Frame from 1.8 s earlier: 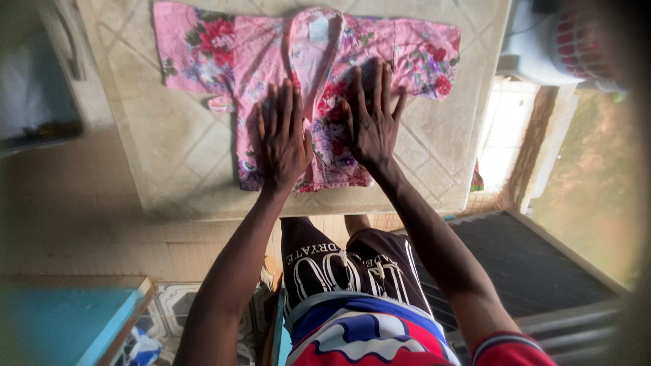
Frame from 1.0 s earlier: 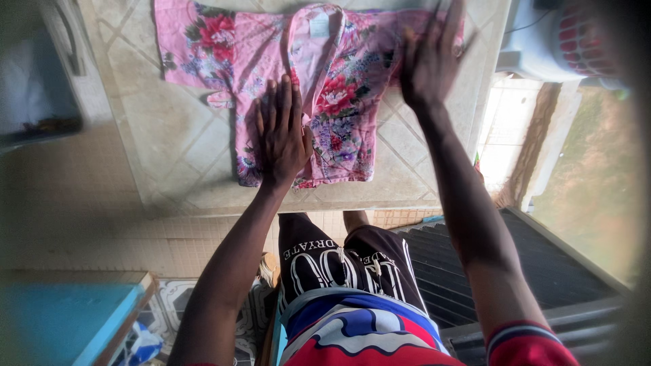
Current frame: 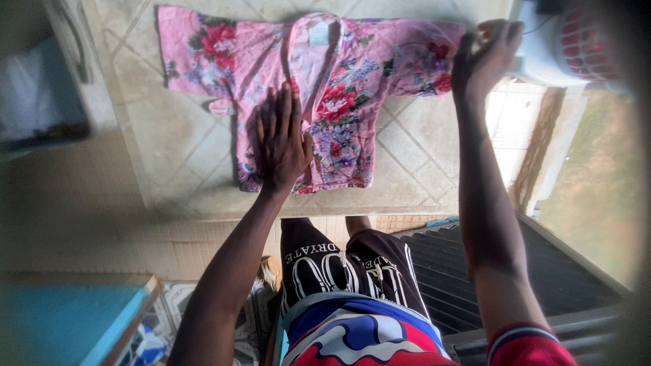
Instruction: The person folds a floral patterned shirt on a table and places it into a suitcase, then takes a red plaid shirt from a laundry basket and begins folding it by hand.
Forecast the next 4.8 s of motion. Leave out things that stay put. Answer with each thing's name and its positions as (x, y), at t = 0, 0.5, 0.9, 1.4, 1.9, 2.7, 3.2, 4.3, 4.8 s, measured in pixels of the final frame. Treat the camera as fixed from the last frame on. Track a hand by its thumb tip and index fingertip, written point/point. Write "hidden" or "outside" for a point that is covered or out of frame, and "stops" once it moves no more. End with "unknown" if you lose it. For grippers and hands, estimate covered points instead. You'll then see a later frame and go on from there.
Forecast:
pink floral shirt: (308, 100) (313, 100) (316, 99) (323, 98) (323, 98) (323, 98) (323, 98) (323, 98) (334, 128)
left hand: (307, 129)/(294, 91) (309, 132)/(294, 92) (308, 132)/(295, 92) (307, 131)/(293, 92) (310, 134)/(296, 93) (310, 132)/(299, 91) (324, 123)/(303, 87) (234, 73)/(212, 38) (281, 115)/(269, 121)
right hand: (470, 36)/(480, 33) (484, 25)/(491, 24) (464, 26)/(474, 39) (394, 68)/(407, 30) (416, 66)/(437, 33) (462, 58)/(491, 24) (380, 111)/(404, 81) (369, 159)/(389, 127) (390, 115)/(398, 123)

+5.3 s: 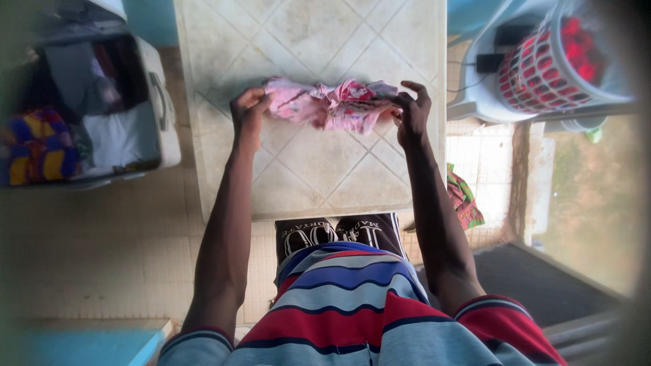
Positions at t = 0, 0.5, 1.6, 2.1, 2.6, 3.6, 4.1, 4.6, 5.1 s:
pink floral shirt: (330, 104) (333, 103) (335, 181) (338, 183) (329, 179) (333, 166) (326, 161) (322, 157) (311, 157)
left hand: (271, 96)/(269, 95) (264, 124)/(260, 117) (289, 204)/(269, 193) (278, 203)/(272, 199) (265, 194)/(252, 186) (286, 168)/(285, 173) (274, 172)/(270, 176) (258, 174)/(252, 175) (259, 161)/(252, 161)
right hand: (396, 97)/(403, 83) (400, 115)/(404, 98) (374, 201)/(378, 195) (377, 190)/(388, 190) (383, 178)/(389, 175) (369, 163)/(367, 165) (368, 166)/(380, 171) (399, 150)/(418, 147) (364, 144)/(365, 137)

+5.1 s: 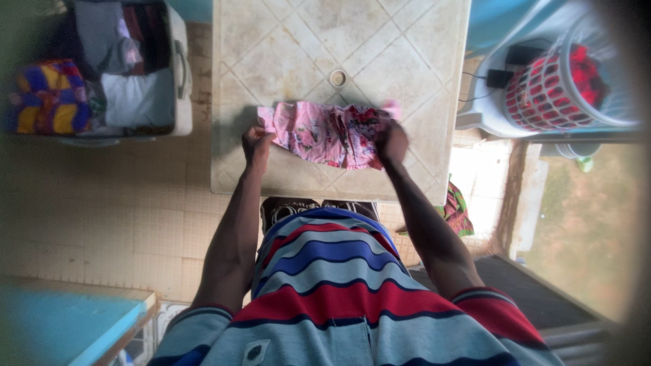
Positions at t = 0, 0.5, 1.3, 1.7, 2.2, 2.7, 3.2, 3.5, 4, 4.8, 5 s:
pink floral shirt: (331, 133) (335, 136) (345, 135) (352, 131) (331, 129) (338, 121) (341, 126) (348, 131) (345, 145) (352, 114) (346, 102)
left hand: (275, 132)/(268, 131) (283, 130)/(276, 129) (308, 152)/(288, 139) (313, 144)/(308, 145) (302, 153)/(306, 148) (326, 158)/(331, 160) (313, 115)/(302, 111) (321, 120)/(316, 122) (319, 164)/(313, 165) (359, 110)/(351, 87) (345, 89)/(334, 73)
right hand: (380, 130)/(382, 123) (355, 177)/(356, 162) (382, 150)/(398, 149) (383, 128)/(389, 130) (327, 175)/(324, 166) (330, 141)/(337, 132) (348, 145)/(357, 152) (361, 150)/(361, 158) (370, 154)/(372, 159) (369, 137)/(384, 124) (353, 136)/(361, 113)

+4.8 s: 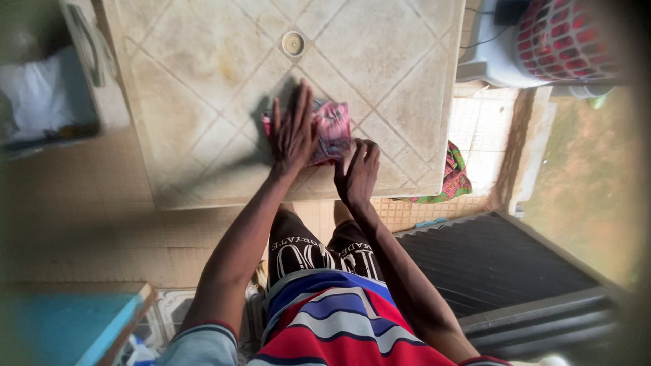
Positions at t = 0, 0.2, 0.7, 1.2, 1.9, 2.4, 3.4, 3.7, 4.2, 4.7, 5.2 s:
pink floral shirt: (313, 130) (303, 116) (302, 108) (302, 106) (296, 100) (296, 100) (296, 100) (288, 112) (300, 146) (295, 219) (237, 267)
left hand: (325, 119)/(310, 88) (301, 95)/(283, 73) (277, 102)/(271, 97) (299, 82)/(293, 78) (307, 120)/(299, 88) (283, 119)/(259, 86) (282, 123)/(256, 92) (279, 122)/(239, 98) (286, 142)/(280, 147) (278, 233)/(270, 214) (217, 241)/(216, 224)
right hand: (340, 156)/(357, 138) (319, 157)/(326, 128) (303, 140)/(305, 109) (302, 139)/(305, 109) (305, 137)/(305, 105) (274, 118)/(285, 98) (274, 94)/(281, 53) (298, 82)/(323, 44) (310, 135)/(325, 122) (324, 192)/(311, 183) (272, 236)/(258, 219)

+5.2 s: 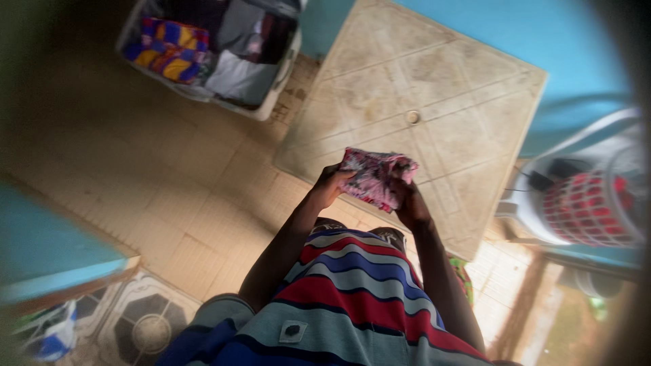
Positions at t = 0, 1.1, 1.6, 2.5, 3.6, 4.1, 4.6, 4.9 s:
pink floral shirt: (375, 179) (141, 120) (168, 59) (264, 83) (264, 83) hidden hidden hidden
left hand: (352, 172)/(355, 164) (153, 144)/(153, 133) (178, 91)/(183, 81) (186, 115)/(191, 120) (380, 146)/(383, 168) (469, 240)/(463, 266) (538, 334)/(528, 352) (571, 337)/(559, 349)
right hand: (396, 180)/(390, 168) (185, 124)/(181, 125) (218, 76)/(210, 79) (289, 197)/(285, 196) (393, 268)/(392, 237) (448, 343)/(448, 311) outside outside

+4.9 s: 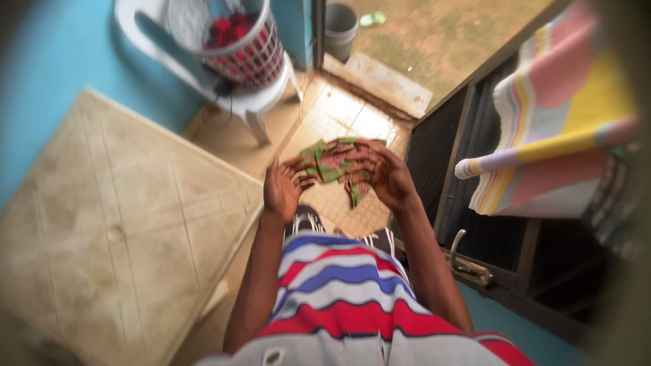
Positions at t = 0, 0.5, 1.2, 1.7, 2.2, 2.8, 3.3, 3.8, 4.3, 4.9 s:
red plaid shirt: (236, 43) (236, 43) (236, 43) outside outside outside outside (200, 35) (192, 55) (204, 98)
blue plaid garment: hidden hidden hidden hidden outside outside outside (243, 10) outside outside
left hand: (275, 155)/(302, 156) (328, 56)/(351, 65) (279, 11)/(294, 11) (272, 24)/(279, 15) (271, 30)/(276, 22) outside (213, 14)/outside (206, 65)/(203, 42) (196, 79)/(193, 63) (193, 95)/(192, 99)
right hand: (378, 142)/(356, 139) (398, 46)/(376, 49) outside outside outside outside outside outside outside outside

